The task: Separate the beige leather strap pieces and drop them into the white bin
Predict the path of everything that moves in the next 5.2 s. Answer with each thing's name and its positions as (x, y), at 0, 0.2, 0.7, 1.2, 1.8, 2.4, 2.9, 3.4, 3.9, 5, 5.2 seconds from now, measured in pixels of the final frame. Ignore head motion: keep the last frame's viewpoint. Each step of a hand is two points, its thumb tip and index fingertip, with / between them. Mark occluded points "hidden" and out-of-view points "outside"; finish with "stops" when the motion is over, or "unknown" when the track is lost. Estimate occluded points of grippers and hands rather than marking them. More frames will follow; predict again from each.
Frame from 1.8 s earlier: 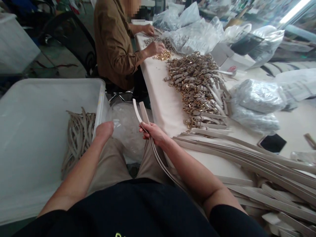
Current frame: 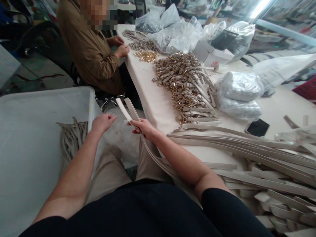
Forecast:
beige leather strap: (138, 132) (138, 134) (140, 135) (141, 133) (137, 134) (106, 161) (106, 164) (100, 158) (102, 154) (112, 153) (112, 152)
bunch of beige leather straps: (144, 139) (144, 140) (146, 143) (148, 141) (142, 137) (121, 159) (122, 162) (112, 161) (116, 157) (129, 152) (130, 152)
clear plastic sleeve: (118, 120) (128, 129) (128, 133) (124, 138) (111, 146) (3, 188) (46, 166) (89, 164) (92, 166) (59, 161) (57, 161)
left hand: (119, 119)/(115, 122) (126, 126)/(127, 130) (133, 138)/(133, 138) (121, 156)/(122, 154) (104, 155)/(103, 159) (27, 169)/(25, 169) (46, 162)/(44, 166) (95, 167)/(92, 166) (96, 167)/(92, 158) (69, 153)/(67, 161) (69, 155)/(65, 161)
right hand: (128, 121)/(129, 123) (127, 121)/(128, 124) (126, 122)/(128, 125) (130, 118)/(131, 121) (125, 123)/(127, 125) (96, 162)/(105, 164) (99, 165)/(107, 168) (78, 158)/(81, 161) (84, 156)/(87, 156) (108, 155)/(112, 157) (109, 154)/(113, 156)

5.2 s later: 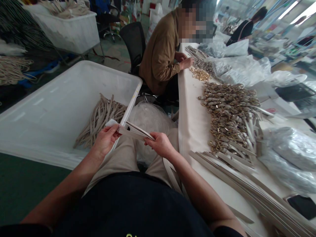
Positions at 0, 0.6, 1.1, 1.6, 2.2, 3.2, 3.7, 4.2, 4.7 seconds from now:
beige leather strap: (147, 140) (138, 140) (130, 135) (138, 138) (141, 140) (137, 136) (139, 141) (126, 175) (137, 162)
bunch of beige leather straps: (160, 148) (151, 147) (150, 148) (155, 147) (161, 151) (159, 146) (160, 145) (170, 151) (180, 135)
clear plastic sleeve: (112, 124) (114, 131) (102, 124) (109, 125) (119, 132) (127, 133) (133, 138) (137, 146) (140, 155)
left hand: (119, 124)/(116, 127) (128, 134)/(125, 135) (127, 135)/(123, 134) (127, 134)/(123, 134) (133, 137)/(130, 138) (136, 136)/(131, 136) (136, 135)/(135, 135) unknown
right hand: (144, 140)/(146, 144) (136, 137)/(137, 142) (136, 138)/(137, 144) (140, 139)/(143, 146) (146, 141)/(148, 149) (146, 140)/(142, 133) (142, 145)/(146, 144) (160, 157)/(150, 152) (170, 123)/(164, 120)

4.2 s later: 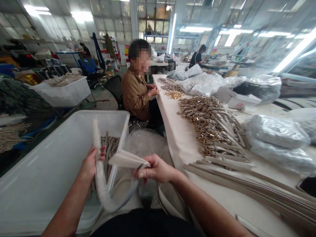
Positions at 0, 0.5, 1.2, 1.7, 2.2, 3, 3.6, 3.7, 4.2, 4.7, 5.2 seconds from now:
beige leather strap: (111, 206) (130, 193) (129, 178) (59, 184) (57, 141) hidden hidden hidden hidden hidden hidden
bunch of beige leather straps: (151, 169) (164, 151) (161, 151) (154, 151) (171, 148) (171, 149) (167, 155) (164, 155) (158, 164) (158, 164) (159, 162)
clear plastic sleeve: (129, 176) (134, 185) (126, 189) (59, 187) (57, 141) hidden hidden hidden hidden hidden hidden
clear plastic sleeve: hidden hidden hidden hidden hidden hidden (137, 152) (137, 151) (142, 159) (146, 160) (136, 157)
right hand: (139, 177)/(136, 176) (150, 144)/(147, 142) (150, 141)/(149, 143) (148, 143)/(146, 145) (167, 133)/(166, 135) (168, 132)/(163, 136) (157, 138)/(157, 142) (152, 142)/(152, 144) (140, 155)/(143, 155) (145, 152)/(146, 153) (147, 146)/(145, 150)

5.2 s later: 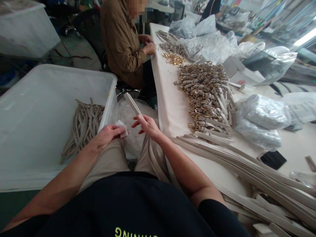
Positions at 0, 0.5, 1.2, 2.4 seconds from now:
bunch of beige leather straps: (147, 134) (135, 134) (132, 148) (130, 146)
clear plastic sleeve: (121, 128) (105, 128) (80, 128) (76, 134)
right hand: (135, 117)/(133, 121) (128, 122)/(122, 132) (116, 142)/(115, 149) (113, 148)/(118, 151)

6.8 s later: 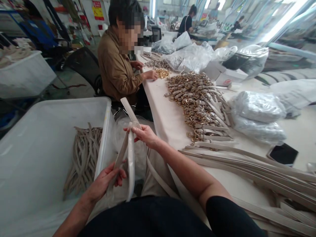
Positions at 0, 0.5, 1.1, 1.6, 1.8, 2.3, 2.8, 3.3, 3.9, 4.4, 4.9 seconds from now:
beige leather strap: (118, 171) (122, 168) outside hidden hidden hidden hidden hidden hidden hidden hidden
bunch of beige leather straps: (145, 140) (139, 147) (140, 141) (151, 137) (151, 134) (150, 136) (151, 139) (144, 153) (144, 152) (144, 152) (132, 160)
clear plastic sleeve: (129, 178) (123, 175) outside hidden hidden hidden hidden hidden hidden hidden hidden
clear plastic sleeve: hidden hidden hidden hidden hidden hidden (124, 141) (117, 140) (127, 145) (129, 153) outside
left hand: (121, 170)/(124, 166) (128, 150)/(131, 156) outside/(22, 182) unknown
right hand: (129, 128)/(124, 132) (122, 139)/(123, 143) (128, 130)/(127, 132) (146, 116)/(143, 118) (144, 117)/(142, 119) (142, 118)/(139, 121) (142, 116)/(140, 123) (129, 130)/(124, 143) (126, 135)/(130, 137) (126, 137)/(128, 138) (112, 151)/(116, 164)

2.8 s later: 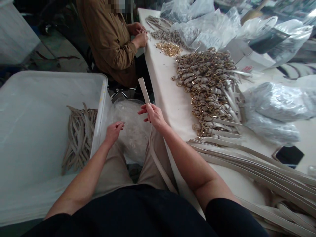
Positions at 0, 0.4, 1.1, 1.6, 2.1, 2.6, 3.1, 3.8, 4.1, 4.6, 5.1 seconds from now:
bunch of beige leather straps: (153, 128) (143, 143) (143, 142) (143, 142) (130, 154) (119, 162) (99, 163) (91, 161) stops
clear plastic sleeve: (121, 126) (112, 127) (125, 134) (127, 142) outside (66, 153) (51, 167) (26, 171) (54, 162) (72, 158) (82, 154)
left hand: (122, 124)/(124, 124) (112, 129)/(116, 126) (125, 144)/(126, 137) (133, 157)/(133, 156) outside (60, 147)/(59, 154) (78, 161)/(91, 158) (76, 159)/(77, 159) (82, 160)/(84, 158) (85, 157)/(84, 158) (82, 152)/(76, 155)
right hand: (145, 101)/(141, 108) (128, 116)/(121, 131) (124, 122)/(128, 124) (124, 123)/(127, 125) (105, 143)/(110, 156) (103, 163)/(112, 171) (88, 164)/(94, 178) (104, 168)/(91, 156) (103, 165)/(93, 152) (110, 163)/(99, 161) (103, 174)/(85, 176)

